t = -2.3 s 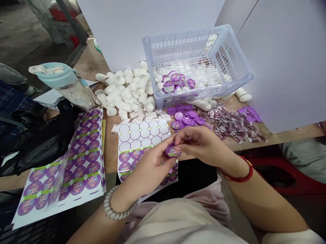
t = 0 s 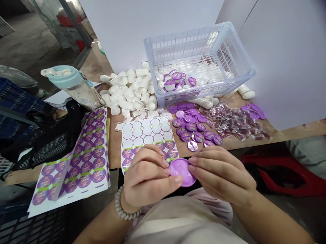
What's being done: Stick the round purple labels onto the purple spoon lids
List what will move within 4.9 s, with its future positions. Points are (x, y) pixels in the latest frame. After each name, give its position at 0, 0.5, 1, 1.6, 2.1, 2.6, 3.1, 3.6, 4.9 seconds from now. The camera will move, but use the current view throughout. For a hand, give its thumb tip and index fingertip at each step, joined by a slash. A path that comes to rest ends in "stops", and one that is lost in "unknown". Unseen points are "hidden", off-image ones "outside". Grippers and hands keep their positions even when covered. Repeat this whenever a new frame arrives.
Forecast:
purple spoon lid: (182, 172) (186, 178) (185, 175) (188, 154) (195, 156) (206, 163) (204, 168) (201, 170) (186, 166)
left hand: (182, 175)/(178, 182) (186, 180)/(179, 191) (185, 176)/(178, 186) (184, 154)/(189, 158) (195, 156)/(203, 152) (204, 161)/(213, 161) (204, 168)/(209, 167) (200, 168)/(203, 168) (145, 142)/(143, 133)
right hand: (198, 173)/(185, 177) (202, 178)/(192, 178) (199, 171)/(194, 174) (198, 149)/(194, 153) (207, 149)/(200, 157) (220, 154)/(209, 168) (212, 160)/(205, 175) (208, 162)/(204, 174) (194, 160)/(187, 168)

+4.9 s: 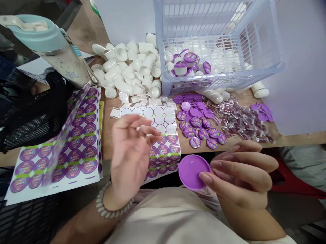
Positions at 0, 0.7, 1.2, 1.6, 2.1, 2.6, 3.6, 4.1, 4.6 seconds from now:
purple spoon lid: (195, 172) (187, 165) (195, 143) stops
round purple label: hidden hidden hidden hidden (124, 144) (124, 144) (118, 137) (123, 141) (143, 153)
partly used label sheet: (152, 141) (152, 141) (152, 141) (152, 141) (148, 148) (147, 146) (144, 144) (147, 143) (143, 143)
left hand: (150, 143)/(148, 129) (202, 161)/(194, 157) (154, 128)/(135, 102) (124, 133)/(120, 139) (132, 144)/(128, 126) (129, 151)/(126, 135) (122, 139)/(119, 136) unknown
right hand: (207, 168)/(199, 177) (203, 163)/(193, 169) (203, 133)/(199, 127) (198, 137)/(205, 146) (169, 152)/(163, 148) (149, 158)/(144, 141) (123, 135)/(119, 137) (125, 140)/(125, 135) (129, 153)/(130, 156)

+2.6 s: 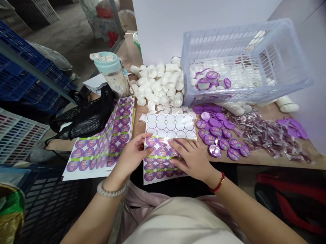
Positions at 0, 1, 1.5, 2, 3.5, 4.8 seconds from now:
purple spoon lid: hidden hidden hidden hidden (208, 124) (231, 120)
round purple label: (151, 141) (148, 137) (152, 140) (170, 151) (246, 130) (253, 130)
left hand: (156, 149)/(153, 136) (151, 138)/(148, 136) unknown
right hand: (171, 159)/(168, 142) (153, 135)/(149, 137) (155, 139)/(154, 135) (159, 149)/(160, 152) (251, 136)/(262, 132) (234, 146)/(268, 134)

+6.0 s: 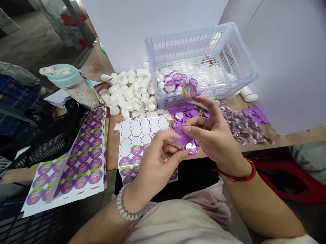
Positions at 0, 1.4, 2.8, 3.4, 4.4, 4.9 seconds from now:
purple spoon lid: (183, 134) (173, 132) (173, 139) (174, 151) (199, 138) (197, 140)
round purple label: (189, 91) (175, 136) (173, 139) (174, 151) (199, 138) (197, 140)
left hand: (189, 151)/(178, 138) (181, 143)/(172, 124) (176, 139)/(171, 131) (179, 147)/(179, 148) (168, 141)/(166, 133) (160, 142)/(161, 137)
right hand: (183, 127)/(195, 99) (182, 136)/(183, 137) (178, 153)/(186, 122) (172, 161)/(178, 137) (204, 132)/(199, 129) (197, 131)/(199, 131)

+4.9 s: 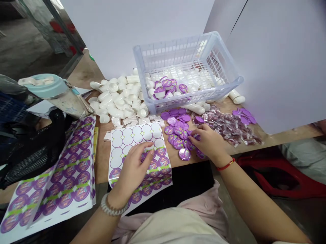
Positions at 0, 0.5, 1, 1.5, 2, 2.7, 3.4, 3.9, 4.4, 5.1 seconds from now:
purple spoon lid: (185, 127) (177, 127) (127, 149) (117, 149) (121, 152) (120, 148) (123, 152) stops
left hand: (152, 151)/(153, 145) (163, 154)/(163, 148) (125, 153)/(120, 136) (111, 164)/(123, 152) (113, 162)/(125, 159) (123, 161)/(124, 148) (123, 161)/(126, 156) (122, 161)/(127, 157) stops
right hand: (190, 136)/(192, 136) (194, 136)/(193, 139) (151, 168)/(148, 164) (130, 164)/(127, 154) (135, 165)/(129, 154) (131, 166)/(128, 149) (128, 158)/(127, 157) stops

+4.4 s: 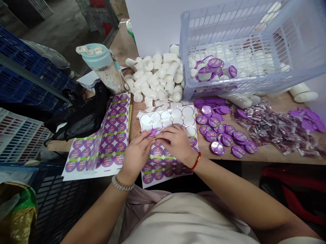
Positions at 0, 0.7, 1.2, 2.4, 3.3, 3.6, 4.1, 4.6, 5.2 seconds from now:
purple spoon lid: (153, 133) (153, 134) (154, 134) (153, 132) (154, 130) (153, 123) (151, 122) (159, 132) (186, 134)
round purple label: hidden hidden hidden (158, 141) (175, 169) (186, 159) (191, 151) (187, 145) (197, 144)
partly used label sheet: (168, 145) (168, 145) (167, 145) (168, 145) (169, 148) (170, 151) (175, 151) stops
left hand: (153, 140)/(156, 138) (154, 141)/(156, 139) (154, 140)/(157, 140) (150, 146)/(156, 136) (153, 141)/(157, 135) (156, 134)/(156, 124) (153, 132)/(154, 122) (162, 144)/(164, 134) (191, 147)/(184, 123)
right hand: (158, 138)/(155, 137) (158, 138)/(157, 139) (159, 137)/(158, 139) (157, 139)/(158, 139) (175, 164)/(177, 168) (185, 158)/(184, 161) (186, 153)/(185, 143) (185, 144)/(185, 143) (193, 137)/(197, 137)

